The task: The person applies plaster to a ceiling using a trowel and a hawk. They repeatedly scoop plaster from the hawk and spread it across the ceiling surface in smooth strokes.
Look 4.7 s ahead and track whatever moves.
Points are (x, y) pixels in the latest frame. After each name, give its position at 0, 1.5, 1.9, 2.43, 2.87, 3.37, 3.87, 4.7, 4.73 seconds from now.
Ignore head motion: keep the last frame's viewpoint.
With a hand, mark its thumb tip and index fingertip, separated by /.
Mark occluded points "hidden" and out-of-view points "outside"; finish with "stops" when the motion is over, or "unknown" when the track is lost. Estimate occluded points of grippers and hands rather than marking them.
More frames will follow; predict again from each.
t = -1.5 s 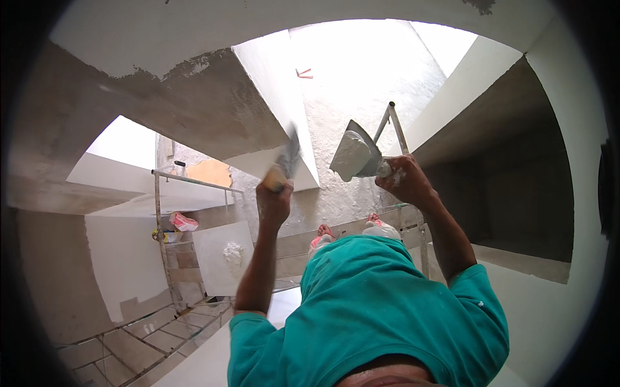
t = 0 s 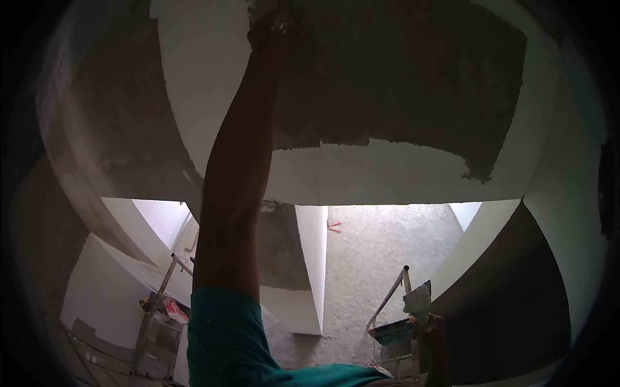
wide steel skimming blade with yellow grip: (271, 10) (334, 321) (338, 317) (257, 108) hidden hidden hidden (285, 38) (288, 17)
metal putty knife: (418, 303) (362, 285) (352, 296) (395, 327) (404, 325) (403, 321) (409, 329) stops
left hand: (296, 23)/outside (325, 325)/(329, 316) (328, 320)/(329, 308) (259, 115)/(247, 104) (284, 4)/outside outside (268, 4)/outside (270, 68)/(297, 37) (272, 49)/(297, 17)
right hand: (409, 324)/(412, 321) (357, 306)/(357, 299) (358, 310)/(359, 298) (395, 340)/(398, 339) (403, 340)/(406, 338) (397, 336)/(401, 338) (403, 342)/(408, 347) (404, 347)/(409, 353) (403, 346)/(408, 353)

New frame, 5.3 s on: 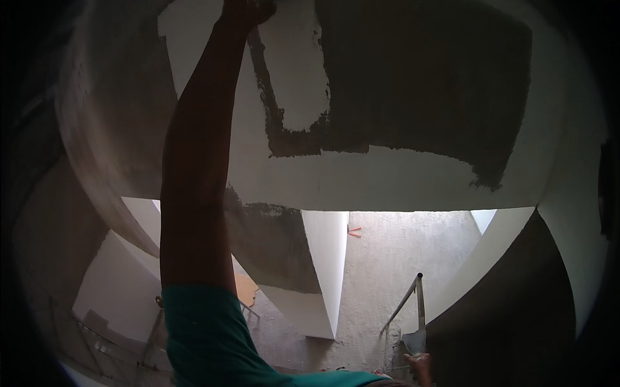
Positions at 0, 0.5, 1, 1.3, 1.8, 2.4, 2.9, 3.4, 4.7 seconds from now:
wide steel skimming blade with yellow grip: (289, 74) (302, 106) (302, 186) (302, 190) (301, 197) (301, 205) (323, 299) (307, 302) hidden
metal putty knife: (415, 343) (417, 342) (422, 347) (416, 347) (415, 346) (415, 335) (367, 311) (360, 295) (398, 342)
left hand: (256, 7)/outside (280, 115)/(300, 87) (295, 197)/(307, 174) (258, 47)/(278, 14) (267, 39)/(284, 13) (300, 221)/(306, 199) (329, 320)/(322, 301) (300, 318)/(305, 304) (237, 31)/(243, 1)
right hand: (404, 356)/(409, 363) (409, 357)/(415, 362) (412, 360)/(418, 365) (406, 360)/(412, 364) (407, 360)/(412, 365) (407, 350)/(413, 355) (370, 331)/(380, 330) (363, 318)/(368, 313) (392, 354)/(399, 355)

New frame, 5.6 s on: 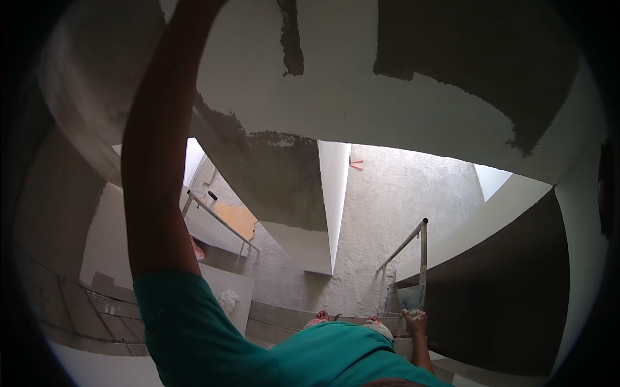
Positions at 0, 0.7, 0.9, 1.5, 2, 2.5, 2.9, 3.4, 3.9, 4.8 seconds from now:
wide steel skimming blade with yellow grip: hidden (276, 18) (281, 24) (294, 39) (292, 88) (303, 83) (312, 79) outside (278, 42) (301, 128)
left hand: outside (265, 46)/(283, 7) unknown

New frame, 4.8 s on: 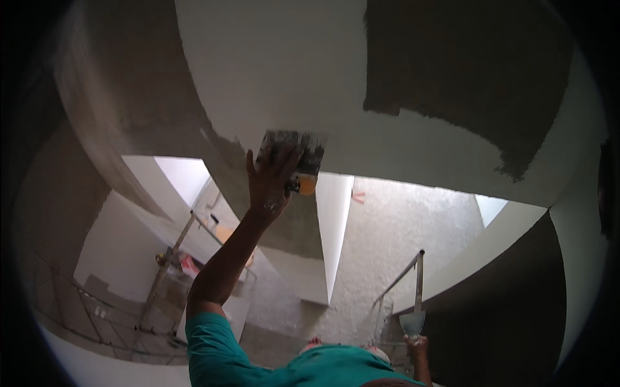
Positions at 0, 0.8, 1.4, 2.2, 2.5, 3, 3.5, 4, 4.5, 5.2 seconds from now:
wide steel skimming blade with yellow grip: (294, 160) outside (342, 41) outside (305, 22) (314, 108) (315, 74) (322, 116) (326, 148) hidden
left hand: (286, 178)/(299, 148) outside (305, 43)/(334, 10) outside outside (300, 130)/(317, 96) (301, 101)/(321, 62) outside (317, 165)/(332, 137) outside
right hand: (406, 337)/(409, 341) (409, 334)/(411, 341) (411, 333)/(413, 338) (405, 333)/(403, 330) (406, 339)/(409, 344) (411, 337)/(413, 342) (408, 337)/(411, 342) (408, 341)/(410, 345) (415, 333)/(417, 338) (409, 333)/(410, 338)

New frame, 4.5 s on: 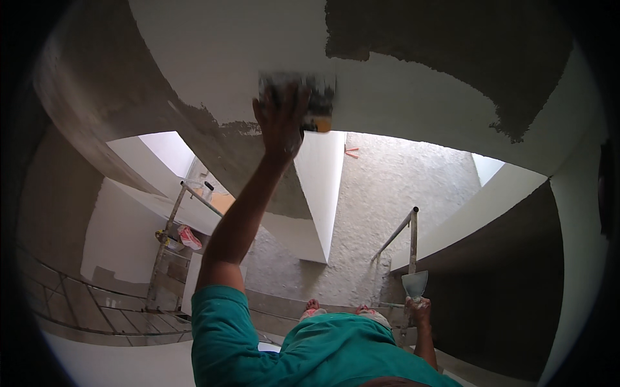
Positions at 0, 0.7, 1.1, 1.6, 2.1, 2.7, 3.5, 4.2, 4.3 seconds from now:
wide steel skimming blade with yellow grip: (301, 100) hidden hidden (283, 140) (268, 112) (248, 73) (273, 121) (293, 161) (299, 169)

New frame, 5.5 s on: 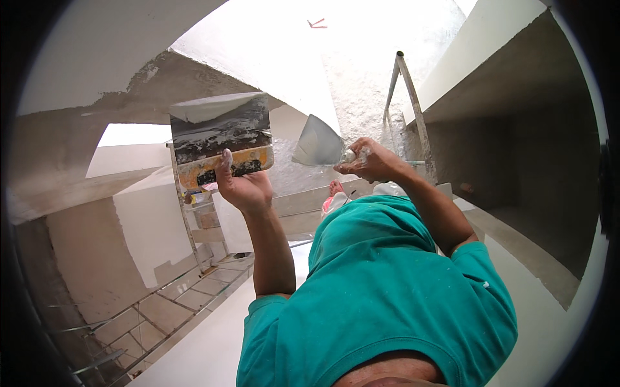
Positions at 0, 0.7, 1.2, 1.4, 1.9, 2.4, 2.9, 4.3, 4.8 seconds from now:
wide steel skimming blade with yellow grip: (222, 140) (231, 155) (242, 156) (268, 155) (257, 148) (317, 154) (296, 129) (114, 108) (114, 82)
metal putty knife: (321, 145) (299, 149) (308, 132) (311, 126) (334, 84) (341, 102) (357, 113) (417, 148) (445, 171)
left hand: (224, 155)/(216, 136) (250, 167)/(230, 157) (262, 171)/(245, 159) (282, 171)/(280, 168) (253, 163)/(245, 149) (297, 180)/(300, 151) (318, 149)/(308, 138) (125, 107)/(125, 108) (130, 83)/(117, 79)
right hand: (337, 172)/(346, 165) (313, 179)/(329, 186) (320, 164)/(337, 168) (324, 158)/(340, 157) (342, 117)/(345, 104) (363, 102)/(343, 77) (381, 146)/(403, 143) (418, 170)/(423, 163) (440, 194)/(446, 191)

